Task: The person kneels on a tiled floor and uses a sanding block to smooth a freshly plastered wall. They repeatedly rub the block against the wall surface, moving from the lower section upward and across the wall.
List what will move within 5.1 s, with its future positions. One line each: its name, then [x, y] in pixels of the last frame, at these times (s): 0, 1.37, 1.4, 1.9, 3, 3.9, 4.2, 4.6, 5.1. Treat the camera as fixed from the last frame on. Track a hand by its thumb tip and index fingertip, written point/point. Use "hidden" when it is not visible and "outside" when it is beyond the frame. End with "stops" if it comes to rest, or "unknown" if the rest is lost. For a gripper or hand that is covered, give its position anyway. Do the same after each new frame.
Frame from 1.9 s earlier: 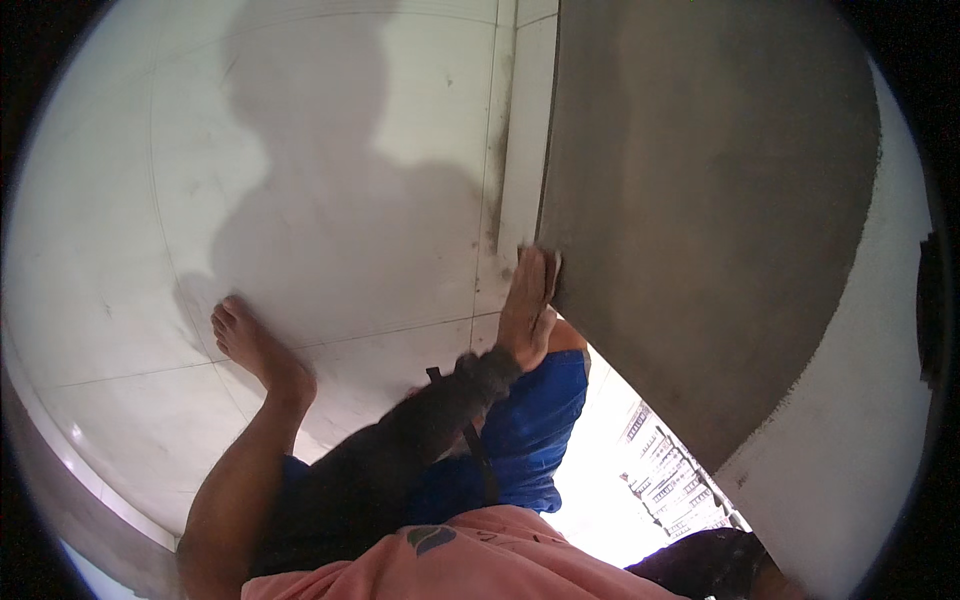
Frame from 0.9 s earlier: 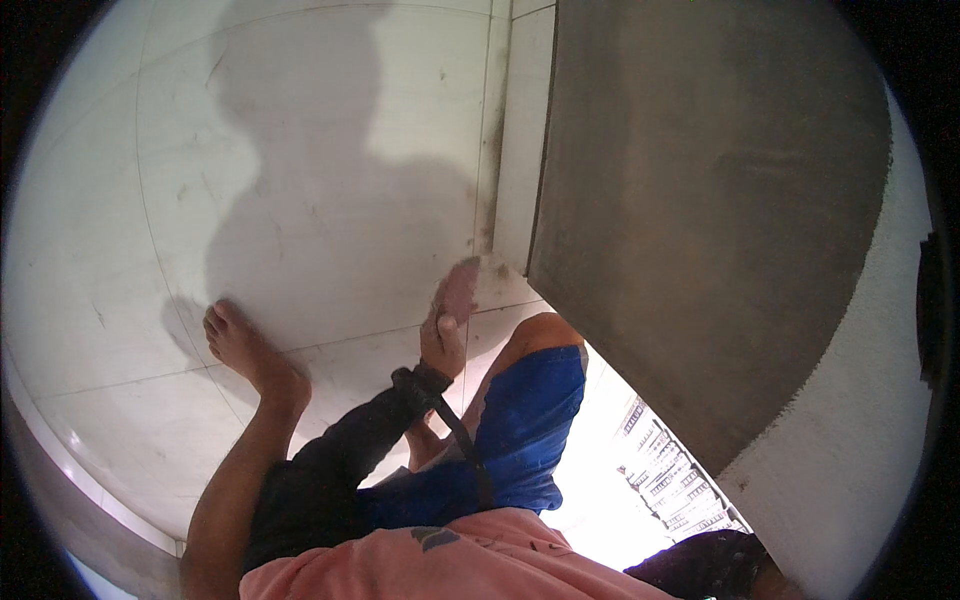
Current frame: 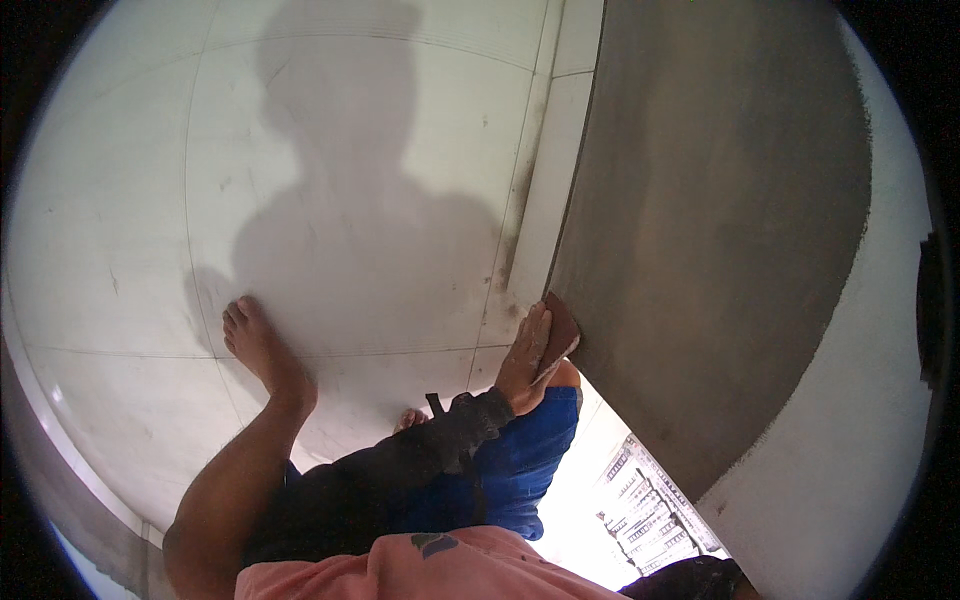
reddish-brown sanding block: [555, 333] [553, 335] [555, 324] [516, 321] [600, 164] [555, 356] [480, 322] [565, 328] [589, 331]
left hand: [563, 341]/[550, 291] [298, 303]/[276, 291] [333, 301]/[310, 282] [505, 340]/[500, 300] [609, 214]/[577, 149] [563, 358]/[556, 300] [495, 367]/[497, 320] [576, 359]/[565, 293] [609, 331]/[589, 265]

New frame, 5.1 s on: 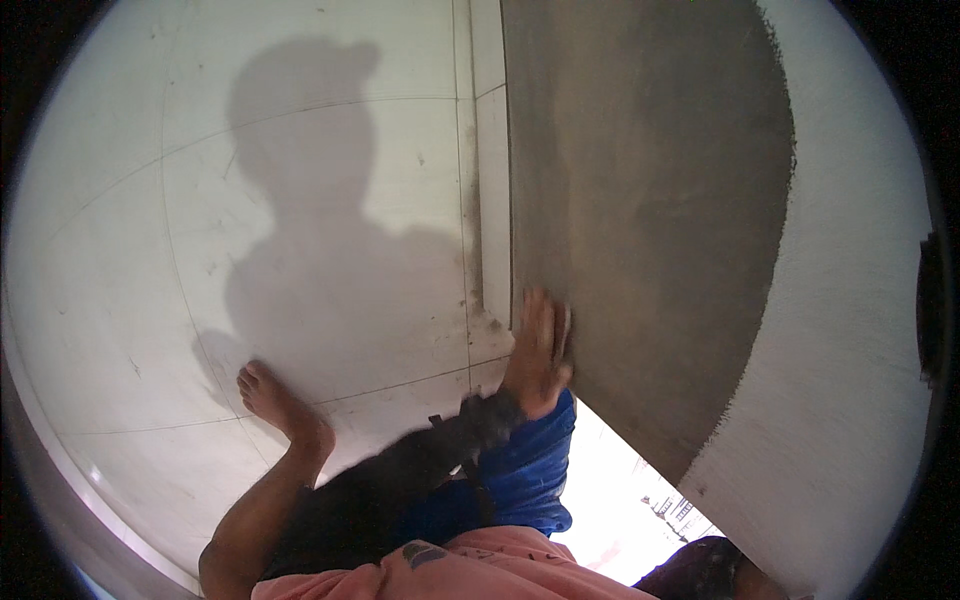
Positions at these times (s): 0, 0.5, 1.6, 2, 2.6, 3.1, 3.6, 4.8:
reddish-brown sanding block: [554, 325] [545, 197] [549, 244] [538, 175] [545, 235] [564, 215] [594, 233] [708, 234]
left hand: [571, 322]/[542, 266] [564, 223]/[535, 176] [559, 256]/[532, 206] [561, 203]/[525, 157] [556, 253]/[528, 204] [580, 245]/[545, 197] [614, 266]/[580, 206] [711, 270]/[717, 199]

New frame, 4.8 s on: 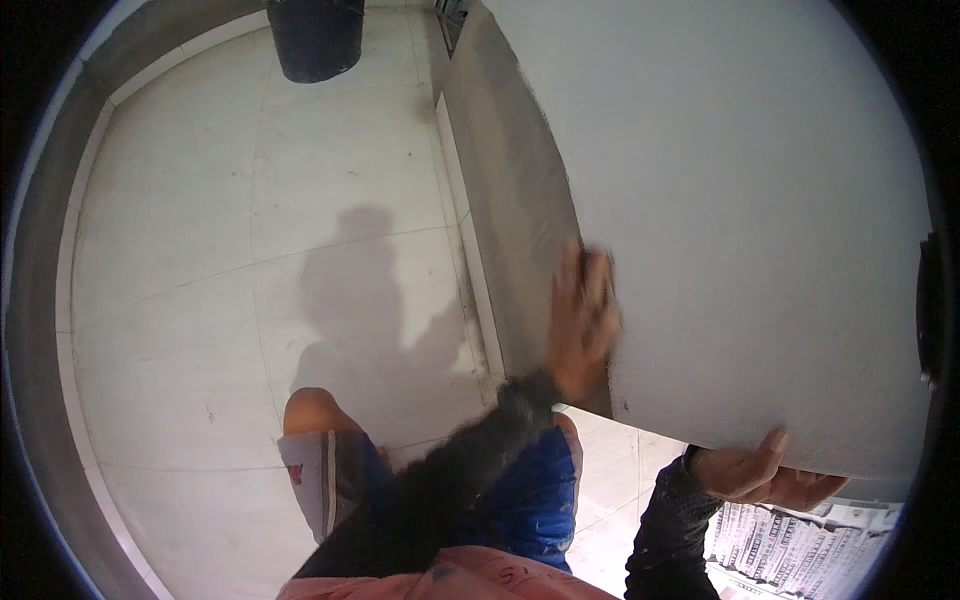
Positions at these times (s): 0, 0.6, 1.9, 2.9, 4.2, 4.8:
reddish-brown sanding block: [591, 280] [549, 160] [480, 188] [569, 215] [526, 389] [544, 428]
left hand: [606, 305]/[587, 254] [575, 192]/[546, 146] [495, 200]/[473, 185] [602, 235]/[560, 163] [529, 388]/[520, 376] [547, 396]/[548, 404]
right hand: [757, 444]/[785, 436] [780, 492]/[815, 519] [737, 505]/[783, 551] [723, 467]/[771, 510] [758, 447]/[826, 481] [613, 446]/[652, 445]

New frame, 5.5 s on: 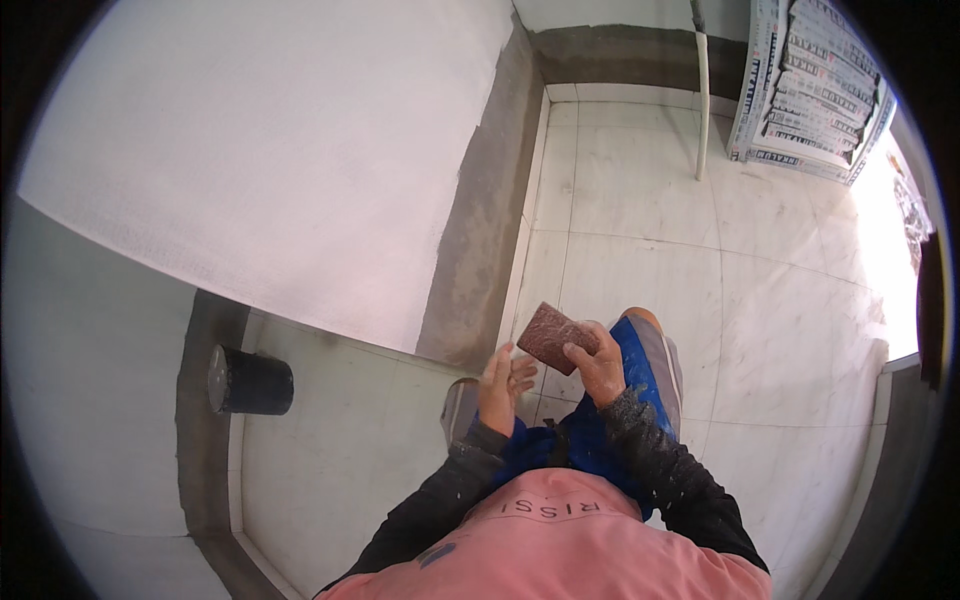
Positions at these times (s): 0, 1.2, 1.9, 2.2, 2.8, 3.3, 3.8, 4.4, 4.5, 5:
reddish-brown sanding block: [557, 339] [483, 214] [443, 302] [474, 170] [453, 216] [468, 224] [493, 232] [483, 332] [483, 329] [487, 337]
left hand: [508, 356]/[517, 347] [429, 390]/[431, 387] [434, 472]/[400, 467] [440, 450]/[404, 429] [446, 408]/[434, 394] [438, 418]/[429, 404] [434, 432]/[411, 441] [414, 453]/[392, 440] [414, 456]/[392, 443] [423, 454]/[403, 441]
right hand: [564, 349]/[567, 329] [469, 237]/[481, 212] [433, 278]/[449, 243] [458, 191]/[469, 171] [438, 229]/[448, 202] [448, 245]/[460, 216] [477, 252]/[488, 230] [472, 311]/[491, 290] [472, 316]/[489, 293] [475, 330]/[488, 306]

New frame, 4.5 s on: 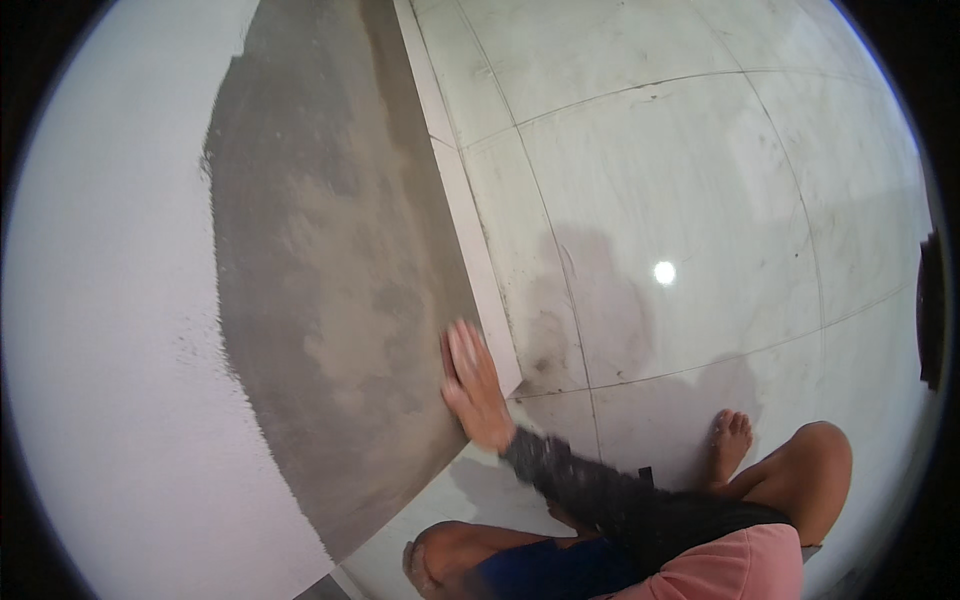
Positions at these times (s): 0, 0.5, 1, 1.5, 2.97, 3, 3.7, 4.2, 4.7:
reddish-brown sanding block: [456, 355] [467, 366] [481, 387] [481, 358] [303, 525] [315, 511] [427, 454] [339, 478] [258, 476]
left hand: [441, 563]/[411, 546] [450, 559]/[422, 540] [446, 556]/[420, 533] [453, 565]/[424, 539] [467, 597]/[435, 578] [468, 598]/[435, 579] outside/[464, 586] [468, 598]/[468, 581] [473, 594]/[473, 578]
right hand: [431, 343]/[441, 295] [444, 363]/[448, 315] [457, 364]/[461, 320] [452, 357]/[466, 315] [428, 476]/[402, 453] [428, 476]/[404, 454] [404, 498]/[382, 464] [373, 507]/[358, 440] [312, 504]/[273, 450]

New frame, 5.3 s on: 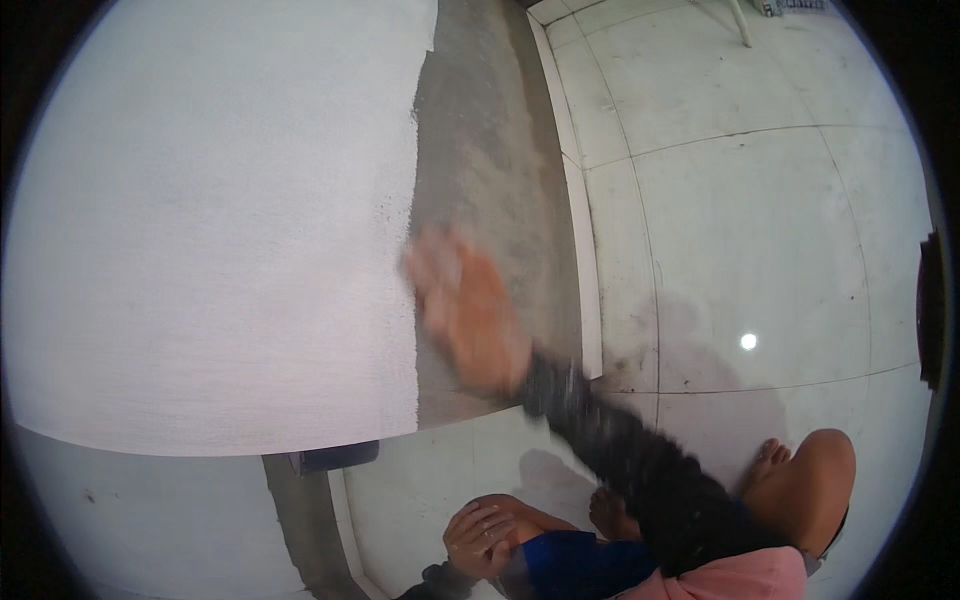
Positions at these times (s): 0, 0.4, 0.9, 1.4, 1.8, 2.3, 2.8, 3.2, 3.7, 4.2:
reddish-brown sanding block: [435, 270] [403, 343] [482, 313] [496, 296] [509, 360] [516, 353] [559, 343] [574, 307] [570, 321] [471, 186]
left hand: [506, 535]/[510, 524] [499, 528]/[505, 518] [504, 527]/[508, 519] [492, 531]/[497, 520] [478, 525]/[484, 515] [466, 527]/[478, 517] [466, 524]/[478, 512] [470, 535]/[481, 521] [473, 544]/[483, 529] [485, 525]/[491, 504]
right hand: [432, 295]/[418, 246] [394, 363]/[370, 316] [477, 309]/[468, 265] [478, 312]/[479, 263] [494, 346]/[499, 294] [503, 326]/[510, 280] [546, 315]/[555, 279] [564, 302]/[569, 269] [546, 332]/[549, 297] [460, 214]/[454, 170]

